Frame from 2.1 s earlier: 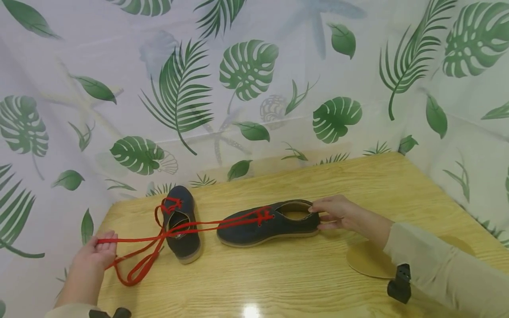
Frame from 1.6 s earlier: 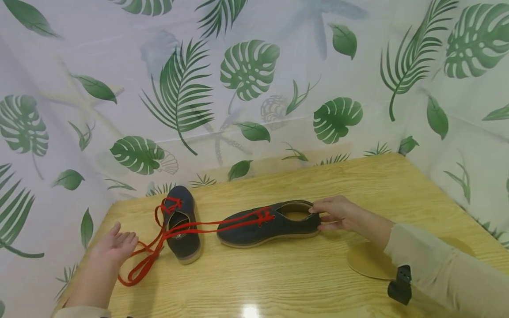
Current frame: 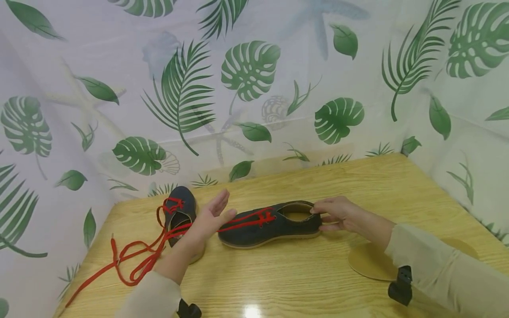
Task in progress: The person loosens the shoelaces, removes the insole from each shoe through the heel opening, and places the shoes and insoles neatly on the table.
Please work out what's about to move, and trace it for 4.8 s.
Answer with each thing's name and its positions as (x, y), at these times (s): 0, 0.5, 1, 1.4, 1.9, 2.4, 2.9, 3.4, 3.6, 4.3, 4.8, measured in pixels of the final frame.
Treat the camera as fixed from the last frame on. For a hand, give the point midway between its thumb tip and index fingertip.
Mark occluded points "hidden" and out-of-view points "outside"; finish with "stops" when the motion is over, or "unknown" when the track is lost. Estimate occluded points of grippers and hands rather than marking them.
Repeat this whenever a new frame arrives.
left hand: (242, 196) (269, 213) unknown
right hand: (314, 205) (314, 205) (314, 206) (314, 204) (315, 191) (299, 190) (289, 202) (296, 208) (296, 210) (290, 208) (293, 210)

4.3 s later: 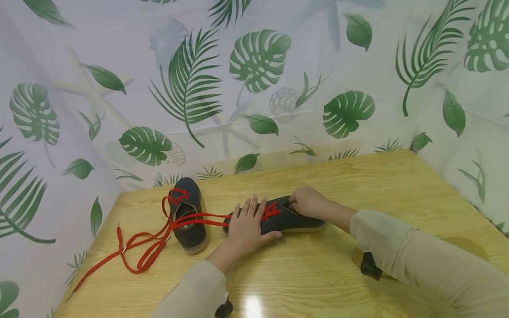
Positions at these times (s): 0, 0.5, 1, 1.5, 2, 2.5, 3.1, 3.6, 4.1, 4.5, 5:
tan insole: hidden hidden hidden (301, 207) (302, 205) (306, 200) (311, 197) (312, 198) (312, 195) (316, 196) (322, 194)

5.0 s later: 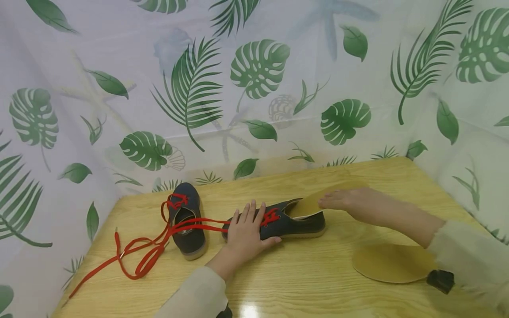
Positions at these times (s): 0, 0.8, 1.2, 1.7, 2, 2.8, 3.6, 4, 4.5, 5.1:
tan insole: (321, 199) (327, 194) (344, 195) (372, 194) (387, 204) (391, 223) (394, 220) stops
right hand: (334, 203) (325, 206) (343, 199) (371, 196) (384, 203) (385, 225) (359, 200) (346, 187) (330, 191) (308, 197)

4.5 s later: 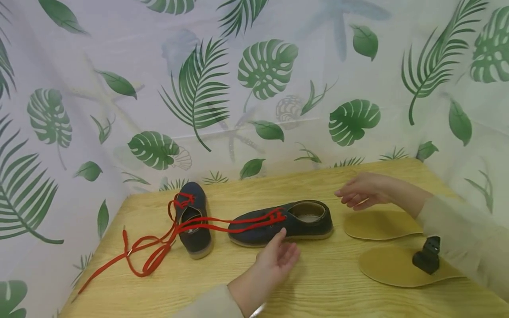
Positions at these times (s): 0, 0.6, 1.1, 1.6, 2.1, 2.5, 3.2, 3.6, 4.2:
navy shoe with red laces: (279, 224) (279, 224) (278, 225) (269, 225) (260, 223) (249, 221) (238, 215) (234, 215) (228, 212)
left hand: (291, 226) (312, 222) (305, 221) (287, 229) (270, 230) (253, 227) (237, 221) (229, 219) (223, 218)
right hand: (337, 192) (315, 199) (312, 202) (303, 212) (293, 219) (279, 222) (259, 222) (251, 222) (245, 219)

